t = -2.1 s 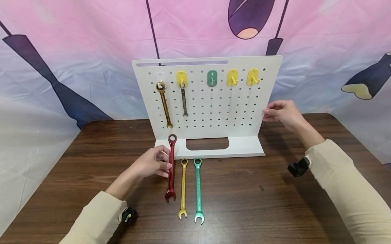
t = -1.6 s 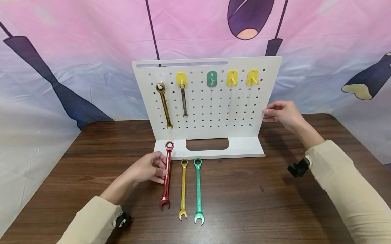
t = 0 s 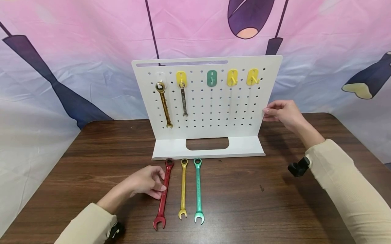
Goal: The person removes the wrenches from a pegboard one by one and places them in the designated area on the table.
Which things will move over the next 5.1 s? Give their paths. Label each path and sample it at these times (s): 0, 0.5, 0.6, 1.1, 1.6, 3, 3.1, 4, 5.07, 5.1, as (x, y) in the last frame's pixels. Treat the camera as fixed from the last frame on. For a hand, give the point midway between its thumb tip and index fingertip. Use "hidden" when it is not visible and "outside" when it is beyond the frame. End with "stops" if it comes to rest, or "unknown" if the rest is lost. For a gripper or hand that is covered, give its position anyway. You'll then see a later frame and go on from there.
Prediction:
left hand: (161, 187) (161, 187) (161, 187) (161, 187) (161, 187) (163, 185) (162, 184) (162, 167) (171, 136) (171, 135)

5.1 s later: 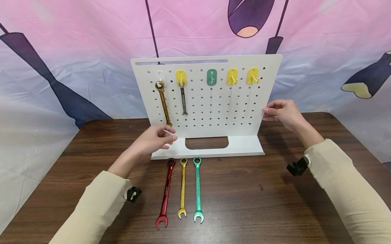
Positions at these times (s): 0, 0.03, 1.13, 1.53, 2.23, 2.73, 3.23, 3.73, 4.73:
small silver wrench: (183, 99) (183, 99) (183, 99) (184, 101) (184, 105) (185, 106) (184, 107) (183, 106) (181, 115)
left hand: (170, 136) (171, 134) (178, 102) (179, 101) (179, 101) (179, 103) (178, 103) (178, 102) (176, 112)

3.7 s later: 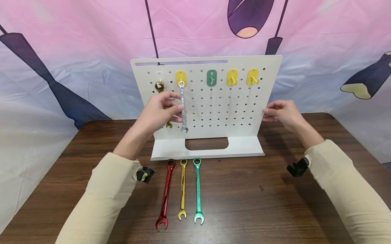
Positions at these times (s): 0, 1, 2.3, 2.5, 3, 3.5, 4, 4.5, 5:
small silver wrench: (183, 106) (181, 116) (162, 157) (159, 162) (155, 173) (153, 180) stops
left hand: (178, 102) (176, 112) (157, 153) (154, 157) (150, 169) (149, 177) (149, 178) (148, 178) (148, 173)

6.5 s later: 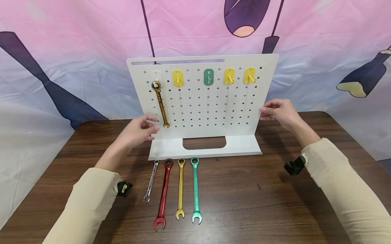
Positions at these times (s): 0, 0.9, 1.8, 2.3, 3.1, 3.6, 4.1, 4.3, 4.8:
large gold wrench: (161, 104) (161, 104) (160, 112) (159, 115) (157, 115) (156, 114) (152, 120) (150, 127) (143, 145)
left hand: (154, 124) (155, 103) (154, 103) (153, 104) (152, 103) (151, 101) (147, 109) (145, 116) (137, 136)

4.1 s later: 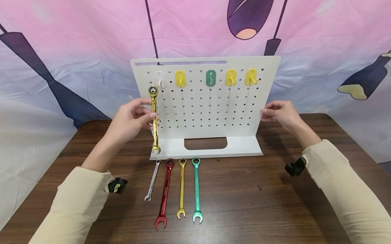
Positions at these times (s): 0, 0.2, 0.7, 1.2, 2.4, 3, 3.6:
large gold wrench: (155, 120) (153, 127) (145, 145) (141, 162) (135, 187) stops
left hand: (150, 109) (147, 116) (139, 136) (136, 152) (135, 178) stops

